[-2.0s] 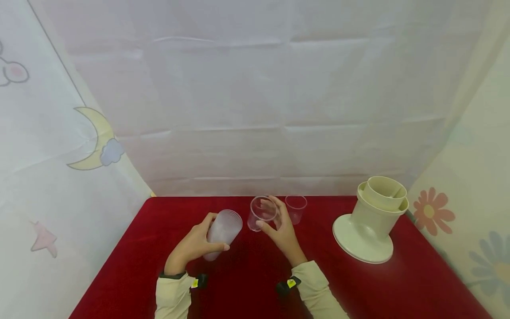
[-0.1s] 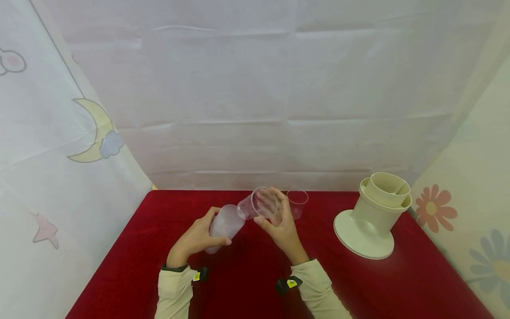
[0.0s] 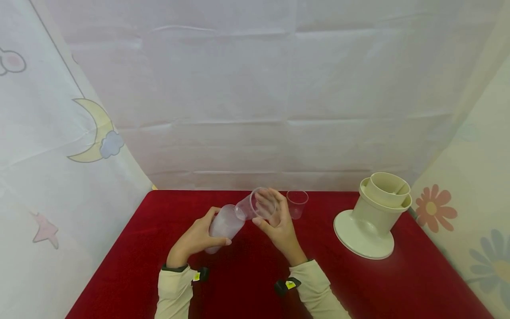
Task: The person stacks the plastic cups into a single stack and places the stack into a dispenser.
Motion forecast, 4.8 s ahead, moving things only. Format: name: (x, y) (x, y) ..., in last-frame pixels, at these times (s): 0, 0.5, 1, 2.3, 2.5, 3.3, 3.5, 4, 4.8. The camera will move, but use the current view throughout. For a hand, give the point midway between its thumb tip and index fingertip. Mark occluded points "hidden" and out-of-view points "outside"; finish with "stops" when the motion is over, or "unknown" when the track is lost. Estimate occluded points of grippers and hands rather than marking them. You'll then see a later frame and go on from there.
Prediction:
clear plastic cup: (257, 205) (247, 208) (242, 212) hidden hidden hidden hidden hidden hidden
right hand: (267, 205) (258, 209) (252, 213) (277, 201) (287, 198) (312, 192) (314, 190) (311, 192) (304, 198)

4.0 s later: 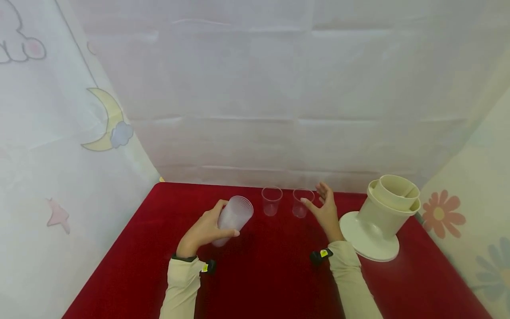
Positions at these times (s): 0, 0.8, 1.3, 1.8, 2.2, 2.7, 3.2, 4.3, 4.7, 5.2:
clear plastic cup: (301, 203) (301, 203) (301, 204) (303, 203) (305, 201) (305, 196) (301, 193) (293, 190) (291, 190) (283, 187)
right hand: (318, 192) (310, 197) (308, 196) (309, 196) (311, 195) (310, 189) (308, 188) (301, 186) (297, 185) (289, 184)

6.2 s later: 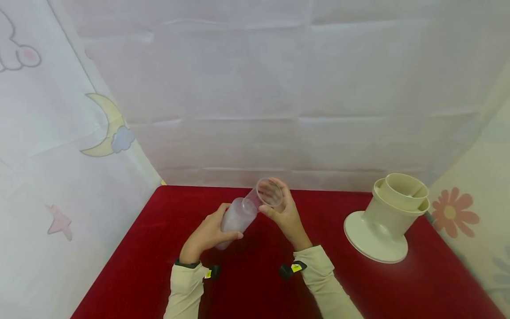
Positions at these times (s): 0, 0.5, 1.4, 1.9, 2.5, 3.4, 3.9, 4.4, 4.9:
clear plastic cup: (263, 196) (257, 200) (244, 211) hidden hidden hidden hidden hidden hidden
right hand: (270, 193) (263, 197) (257, 203) (260, 200) (280, 191) (290, 191) (284, 196) stops

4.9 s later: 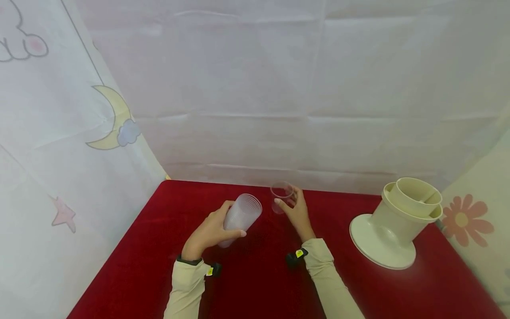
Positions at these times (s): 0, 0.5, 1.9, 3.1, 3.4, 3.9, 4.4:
clear plastic cup: (280, 198) (283, 196) (282, 188) (265, 192) (259, 195) (245, 207) hidden
right hand: (288, 194) (291, 190) (296, 181) (280, 187) (273, 189) (258, 202) (250, 216)

